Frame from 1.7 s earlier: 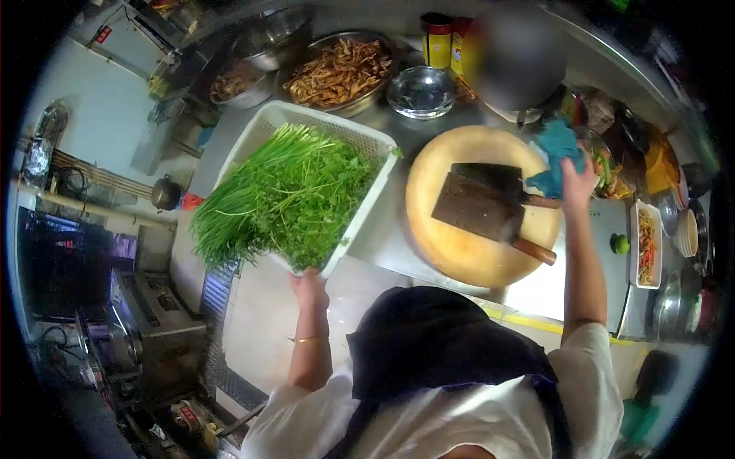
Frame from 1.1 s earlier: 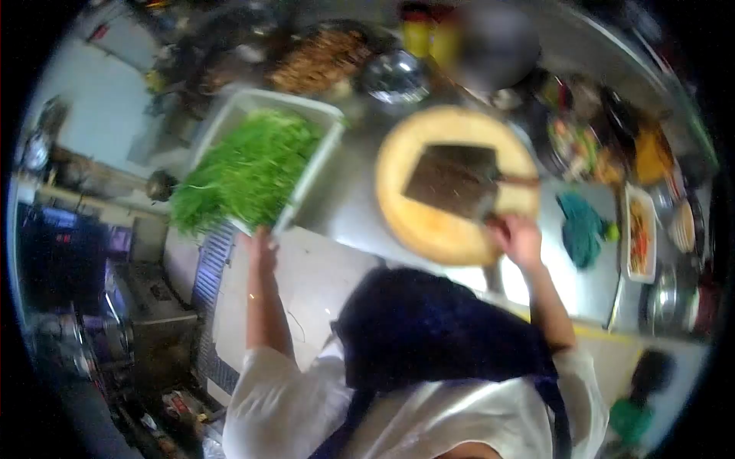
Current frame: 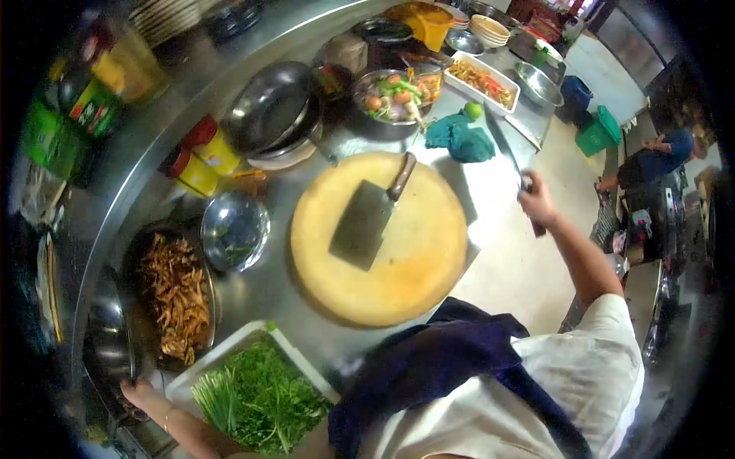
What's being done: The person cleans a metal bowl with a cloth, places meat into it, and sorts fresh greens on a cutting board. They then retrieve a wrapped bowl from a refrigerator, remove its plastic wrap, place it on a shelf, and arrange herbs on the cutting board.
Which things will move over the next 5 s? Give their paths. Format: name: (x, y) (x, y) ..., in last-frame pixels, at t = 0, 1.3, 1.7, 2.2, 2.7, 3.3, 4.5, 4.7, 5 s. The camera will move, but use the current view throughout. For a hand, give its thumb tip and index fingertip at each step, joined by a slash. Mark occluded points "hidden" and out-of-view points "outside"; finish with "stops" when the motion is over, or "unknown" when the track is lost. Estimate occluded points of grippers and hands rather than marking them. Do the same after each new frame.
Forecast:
large wooden-handled cleaver: (503, 147) hidden (449, 25) (434, 35) hidden hidden hidden hidden hidden
large stainless steel bowl: (111, 327) (466, 73) (463, 16) (399, 35) (422, 21) (420, 22) (418, 19) (418, 23) (443, 43)
left hand: (133, 375)/(123, 374) (421, 238)/(386, 242) (378, 124)/(349, 121) (335, 43)/(323, 40) (394, 39)/(395, 41) (372, 51)/(358, 36) (369, 59)/(363, 48) (364, 66)/(352, 53) (386, 97)/(365, 84)
right hand: (519, 193)/(520, 171) (468, 39)/(464, 41) (474, 36)/(470, 38) (453, 38)/(450, 39) (403, 43)/(396, 30) (342, 90)/(328, 90) (394, 89)/(389, 89) (436, 89)/(433, 84) (485, 159)/(468, 136)

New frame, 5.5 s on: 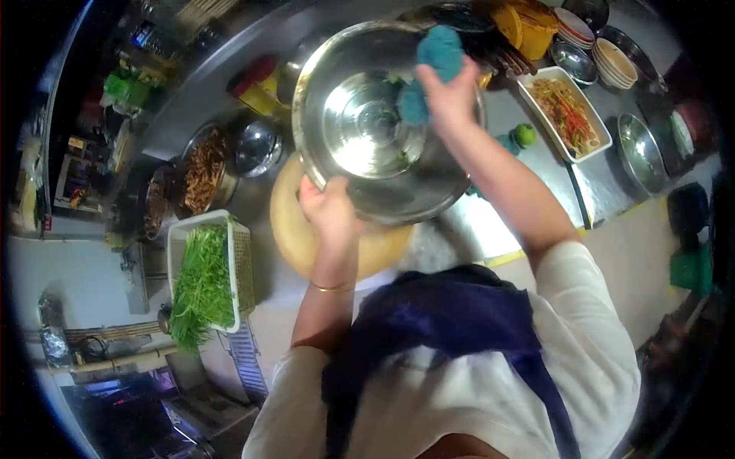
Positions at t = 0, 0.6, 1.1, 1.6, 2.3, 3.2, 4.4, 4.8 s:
white plastic basket of greens: (209, 273) (209, 273) (209, 273) (209, 273) (209, 273) (209, 273) (229, 281) (230, 267)
large stainless steel bowl: (385, 123) (401, 146) (411, 115) (284, 150) (476, 168) (473, 173) (452, 171) (452, 171)
teal cleaning cloth: (432, 67) (425, 134) (380, 175) (439, 48) (579, 166) hidden hidden hidden
teal cleaning cloth: (503, 147) (503, 147) (503, 147) (503, 147) (560, 152) hidden hidden hidden
small sprig of cilantro: hidden hidden hidden hidden hidden hidden (232, 275) (250, 209)
left hand: (343, 178)/(329, 156) (346, 201)/(340, 185) (362, 169)/(353, 155) (259, 225)/(236, 221) (414, 196)/(405, 179) (304, 266)/(295, 261) (265, 309)/(256, 306) (265, 308)/(255, 300)
right hand: (421, 72)/(458, 61) (436, 141)/(416, 133) (377, 204)/(364, 169) (447, 73)/(436, 46) (559, 192)/(554, 167) (434, 218)/(428, 213) (234, 271)/(235, 270) (257, 184)/(255, 189)

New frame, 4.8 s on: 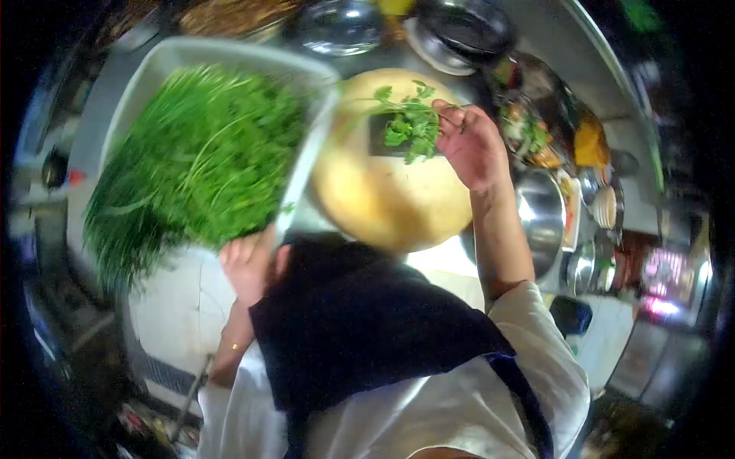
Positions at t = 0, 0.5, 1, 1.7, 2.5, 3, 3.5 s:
white plastic basket of greens: (218, 147) (206, 155) stops
small sprig of cilantro: (410, 119) (557, 127) (518, 119) (392, 17) hidden hidden hidden
large pile of cilantro: (239, 166) (239, 166) (239, 166) (239, 166) (239, 166) (239, 166) (219, 163)
left hand: (282, 246)/(273, 228) (365, 196)/(373, 163) (482, 117)/(483, 119) (344, 49)/(355, 54) (210, 169)/(199, 142) (215, 197)/(204, 145) (244, 211)/(241, 174)
right hand: (468, 115)/(460, 116) (588, 130)/(583, 127) (546, 101)/(539, 101) (520, 105)/(521, 94) (345, 171)/(337, 161) (286, 168)/(296, 167) (273, 187)/(238, 153)

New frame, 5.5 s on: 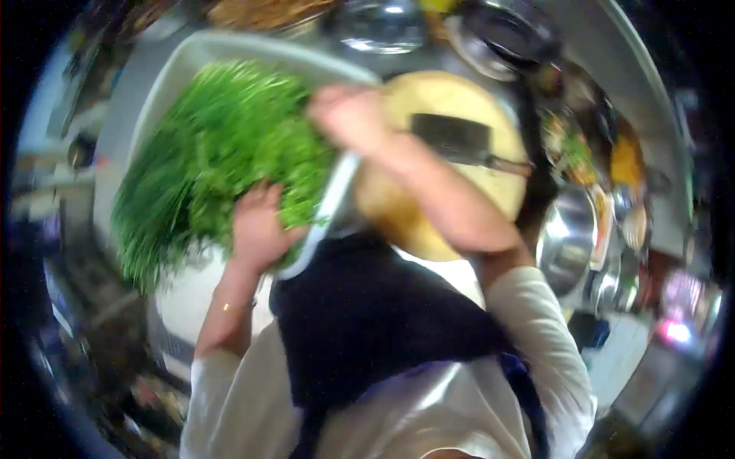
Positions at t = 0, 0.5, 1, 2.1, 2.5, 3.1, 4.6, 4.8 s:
large pile of cilantro: (276, 161) (276, 161) (276, 161) (236, 164) (246, 159) (191, 139) (432, 160) (434, 156)
left hand: (300, 227)/(277, 185) (292, 234)/(259, 192) (281, 200)/(231, 151) (226, 219)/(181, 181) (198, 182)/(190, 161) (131, 153)/(142, 138) (443, 138)/(433, 107) (445, 164)/(458, 145)
right hand: (315, 114)/(316, 112) (577, 134)/(585, 122) (326, 179)/(305, 162) (250, 171)/(232, 154) (229, 117)/(207, 78) (259, 143)/(226, 100) (505, 245)/(510, 236) (486, 226)/(490, 221)

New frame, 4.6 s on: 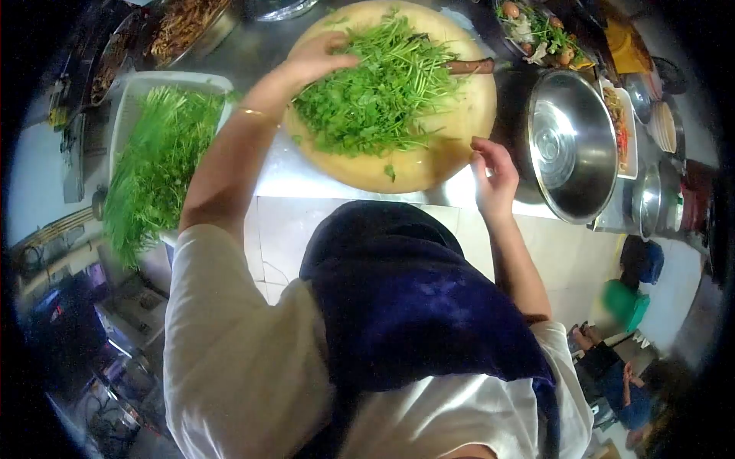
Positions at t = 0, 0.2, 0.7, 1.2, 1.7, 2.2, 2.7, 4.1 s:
small bunch of cilantro: hidden hidden hidden (381, 77) outside (389, 52) (494, 11) (346, 112)
left hand: (354, 60)/(343, 37) (353, 83)/(356, 58) (353, 125)/(342, 63) (323, 74)/(324, 61) (333, 88)/(307, 52) (338, 110)/(300, 64) (341, 131)/(335, 113) (325, 110)/(324, 90)
right hand: (475, 154)/(476, 141) (434, 135)/(435, 127) (409, 104)/(413, 98) (407, 67)/(396, 53) outside (379, 78)/(376, 60) (488, 2)/(487, 20) (357, 116)/(350, 97)

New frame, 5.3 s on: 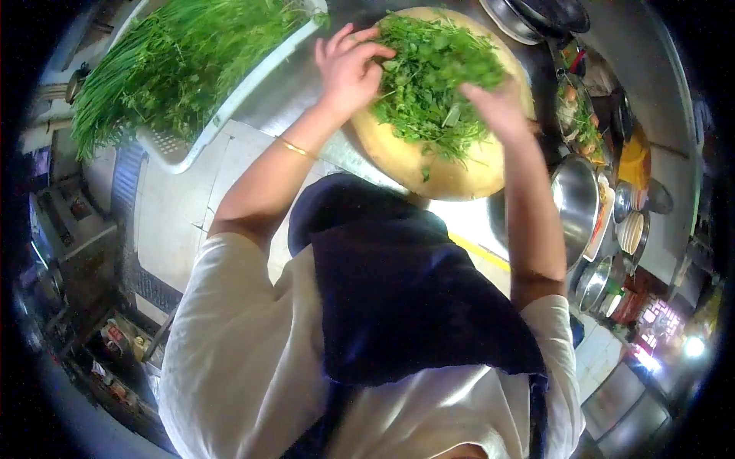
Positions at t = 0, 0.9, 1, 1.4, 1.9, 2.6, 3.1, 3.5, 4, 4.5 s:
small bunch of cilantro: (469, 67) (494, 63) (507, 60) (569, 106) (584, 128) (580, 139) (541, 75) (576, 134) (565, 125) (555, 162)
left hand: (377, 68)/(392, 59) (468, 60)/(471, 54) (479, 64)/(485, 60) (435, 90)/(443, 85) (431, 47)/(436, 41) (457, 61)/(458, 54) (516, 54)/(521, 63) (442, 63)/(457, 54) (489, 43)/(499, 41) (436, 130)/(451, 119)
right hand: (457, 87)/(465, 70) (478, 79)/(482, 60) (480, 76)/(489, 58) (556, 103)/(549, 99) (571, 129)/(568, 124) (565, 140)/(563, 134) (524, 87)/(538, 74) (556, 134)/(562, 127) (546, 121)/(556, 114) (561, 158)/(560, 150)

